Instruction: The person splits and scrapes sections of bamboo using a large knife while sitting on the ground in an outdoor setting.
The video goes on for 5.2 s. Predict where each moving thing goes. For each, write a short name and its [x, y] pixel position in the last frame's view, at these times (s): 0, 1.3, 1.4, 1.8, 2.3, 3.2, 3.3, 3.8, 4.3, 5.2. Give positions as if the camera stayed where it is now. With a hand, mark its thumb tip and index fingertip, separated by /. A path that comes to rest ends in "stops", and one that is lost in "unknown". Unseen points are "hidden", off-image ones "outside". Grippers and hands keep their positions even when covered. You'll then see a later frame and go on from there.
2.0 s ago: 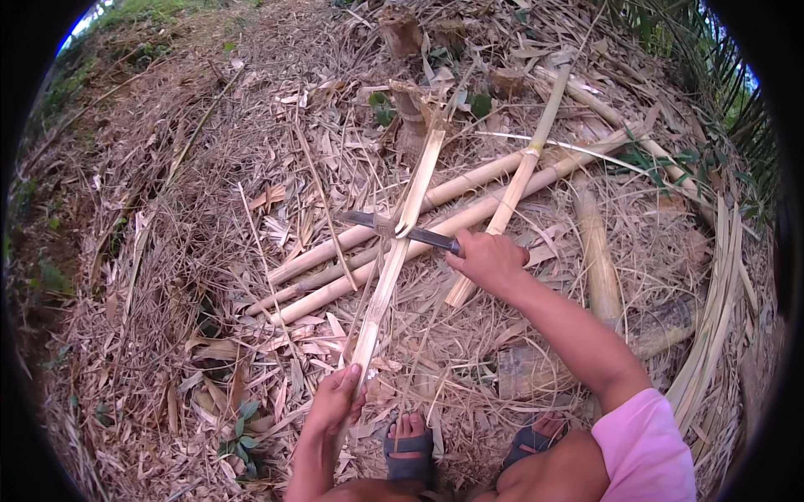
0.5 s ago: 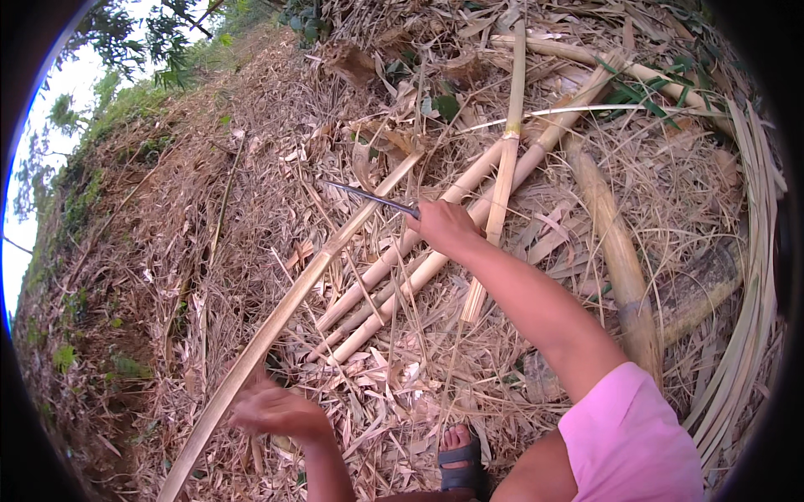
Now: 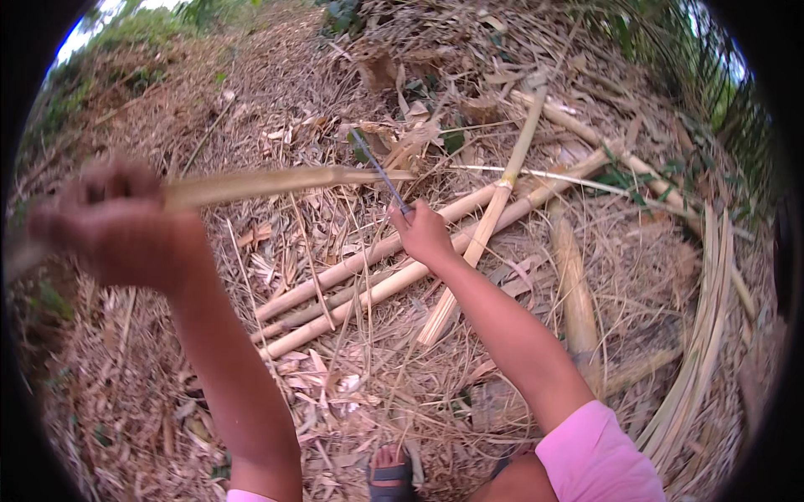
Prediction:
large knife with red handle: [388, 183] [404, 146] [424, 189] [401, 172] [407, 181] [408, 182] [421, 196] [428, 202] [427, 211] [412, 217]
long flat split bamboo strip: [251, 186] [257, 127] [257, 127] [238, 133] [235, 138] [226, 128] [228, 134] [234, 207] [274, 245] [262, 250]
right hand: [392, 209]/[409, 220] [412, 201]/[420, 206] [420, 216]/[429, 209] [414, 209]/[426, 224] [418, 207]/[426, 219] [417, 208]/[427, 222] [430, 210]/[440, 223] [432, 218]/[444, 230] [429, 220]/[433, 240] [411, 229]/[420, 243]

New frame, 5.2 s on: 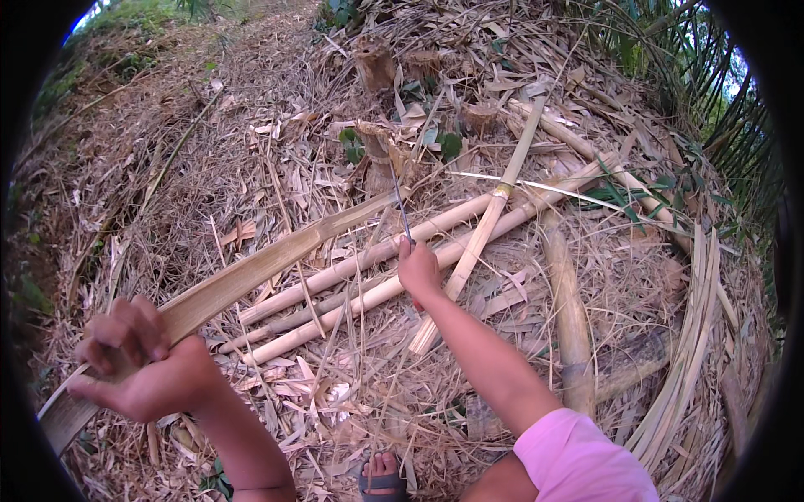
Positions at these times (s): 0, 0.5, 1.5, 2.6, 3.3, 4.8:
large knife with red handle: [406, 226] [491, 234] [427, 301] [352, 345] [372, 413] [468, 226]
long flat split bamboo strip: [261, 266] [284, 322] [265, 286] [369, 310] [385, 380] [391, 358]
left hand: [70, 387]/[106, 361] [93, 388]/[110, 382] [314, 336]/[341, 318] [341, 348]/[370, 354] [371, 410]/[371, 413] [339, 436]/[342, 461]
right hand: [404, 238]/[412, 253] [441, 276]/[456, 282] [387, 359]/[407, 347] [407, 388]/[420, 366] [414, 399]/[424, 398] [505, 238]/[510, 229]

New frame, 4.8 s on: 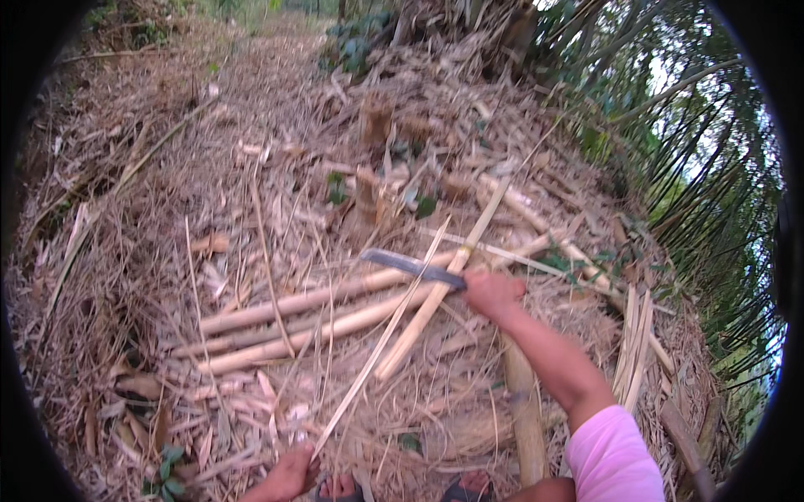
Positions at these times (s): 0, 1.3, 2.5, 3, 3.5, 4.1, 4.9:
large knife with red handle: [437, 275] [451, 283] [377, 344] [377, 345] [331, 380] [340, 428] [350, 394]
long flat split bamboo strip: [361, 379] [362, 395] [352, 440] [315, 463] [233, 379] [347, 398] [285, 322]
left hand: [306, 449]/[308, 475] [269, 458]/[279, 480] [174, 434]/[200, 471] [215, 464]/[237, 495] [208, 425]/[249, 443] [331, 426]/[345, 444] [280, 341]/[298, 334]
right hand: [467, 288]/[472, 282] [474, 300]/[478, 299] [385, 379]/[396, 387] [388, 381]/[398, 392] [366, 412]/[376, 402] [377, 445]/[387, 429] [372, 428]/[377, 429]

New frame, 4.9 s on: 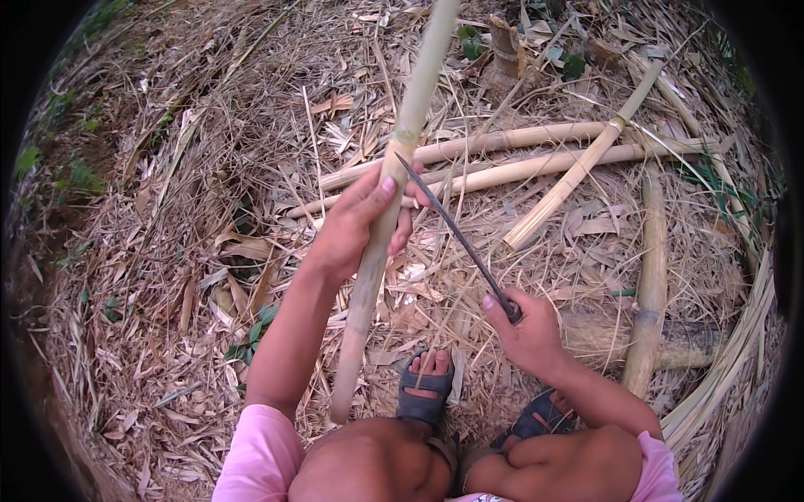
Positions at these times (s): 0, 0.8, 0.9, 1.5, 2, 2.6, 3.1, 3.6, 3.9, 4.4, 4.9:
large knife with red handle: [471, 254] [465, 273] [467, 268] [473, 275] [540, 217] [470, 291] [457, 318] [435, 336] [435, 335] [447, 322] [457, 301]
long flat split bamboo strip: [400, 153] [318, 168] [321, 174] [408, 173] [460, 252] [517, 260] [524, 269] [514, 273] [517, 277] [521, 273] [518, 259]
left hand: [391, 174]/[416, 170] [310, 154]/[321, 133] [300, 157]/[315, 138] [389, 145]/[402, 130] [384, 292]/[355, 283] [443, 348]/[428, 352] [447, 356]/[441, 355] [436, 351]/[436, 349] [442, 351]/[445, 354] [450, 342]/[455, 350] [455, 338]/[454, 355]
right hand: [487, 302]/[492, 305] [462, 343]/[475, 342] [468, 340]/[481, 335] [488, 334]/[500, 329] [572, 256]/[583, 227] [506, 331]/[540, 306] [492, 352]/[527, 326] [474, 367]/[507, 336] [471, 365]/[504, 334] [475, 354]/[510, 328] [482, 342]/[524, 325]

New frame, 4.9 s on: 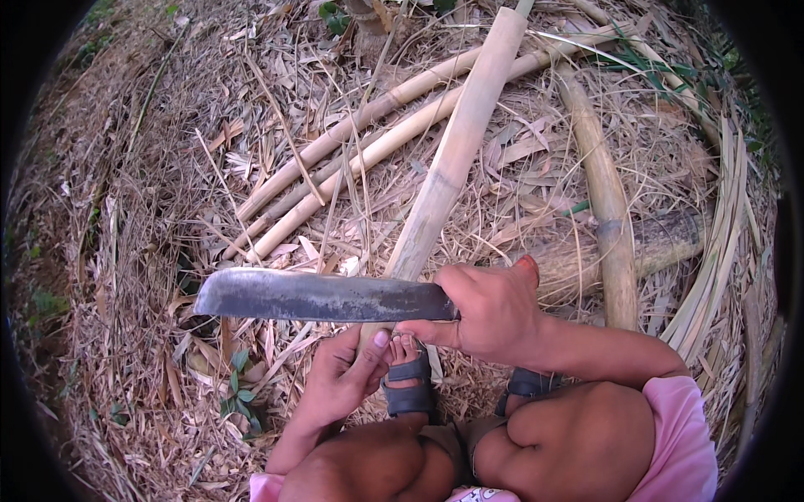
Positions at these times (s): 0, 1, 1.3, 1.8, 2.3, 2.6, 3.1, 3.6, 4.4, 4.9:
large knife with red handle: [364, 300] [439, 156] [372, 299] [371, 306] [367, 314] [432, 172] [453, 183] [409, 245] [327, 134] [383, 214]
long flat split bamboo strip: [423, 226] [410, 242] [411, 235] [415, 230] [394, 240] [388, 267] [269, 198] [69, 233] [123, 265] [154, 262]
left hand: [383, 336]/[392, 351] [383, 333]/[384, 358] [378, 334]/[385, 358] [381, 336]/[383, 360] [375, 317]/[382, 331] [372, 336]/[372, 357] [255, 261]/[281, 288] [26, 240]/[46, 207] [89, 286]/[105, 248] [83, 308]/[116, 245]
right hand: [407, 334]/[453, 297] [477, 204]/[510, 220] [419, 323]/[471, 299] [419, 305]/[473, 276] [404, 329]/[457, 301] [449, 230]/[494, 235] [483, 234]/[493, 252] [432, 302]/[461, 293] [378, 232]/[400, 195] [440, 292]/[448, 263]

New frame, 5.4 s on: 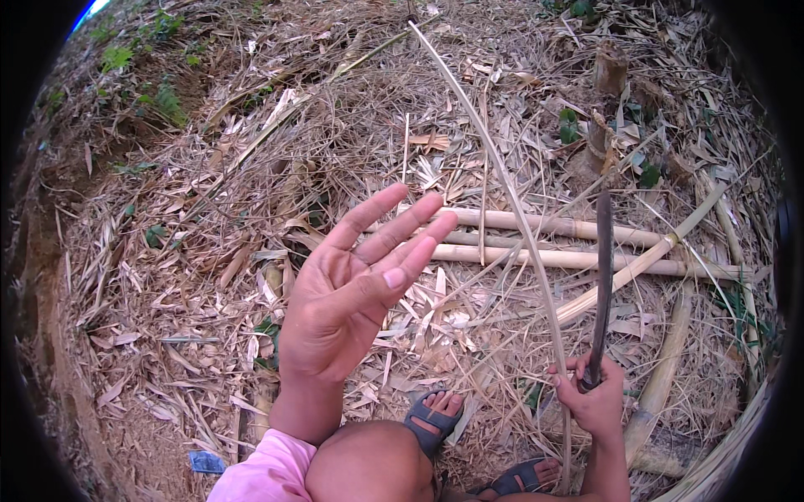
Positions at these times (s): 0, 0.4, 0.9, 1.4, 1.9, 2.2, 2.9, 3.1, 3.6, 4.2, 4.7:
large knife with red handle: [602, 307] [616, 297] [590, 287] [638, 254] [512, 325] [503, 341] [533, 321] [540, 322] [557, 311] [568, 301] [609, 290]
long flat split bamboo strip: [528, 238] [541, 237] [541, 261] [438, 209] [526, 299] [530, 336] [517, 330] [519, 343] [514, 342] [516, 330] [512, 341]
left hand: [404, 277]/[398, 190] [399, 226]/[404, 202] [520, 220]/[538, 196] [432, 225]/[420, 221] [505, 317]/[495, 343] [504, 354]/[487, 379] [477, 361]/[457, 383] [476, 368]/[453, 388] [474, 371]/[450, 393] [444, 373]/[420, 395] [410, 388]/[387, 406]
right hand: [556, 380]/[578, 376] [562, 364]/[581, 363] [555, 355]/[573, 357] [648, 299]/[664, 294] [527, 361]/[555, 356] [507, 370]/[539, 370] [527, 355]/[555, 364] [531, 353]/[560, 355] [552, 344]/[571, 358] [561, 344]/[582, 347] [606, 314]/[612, 329]

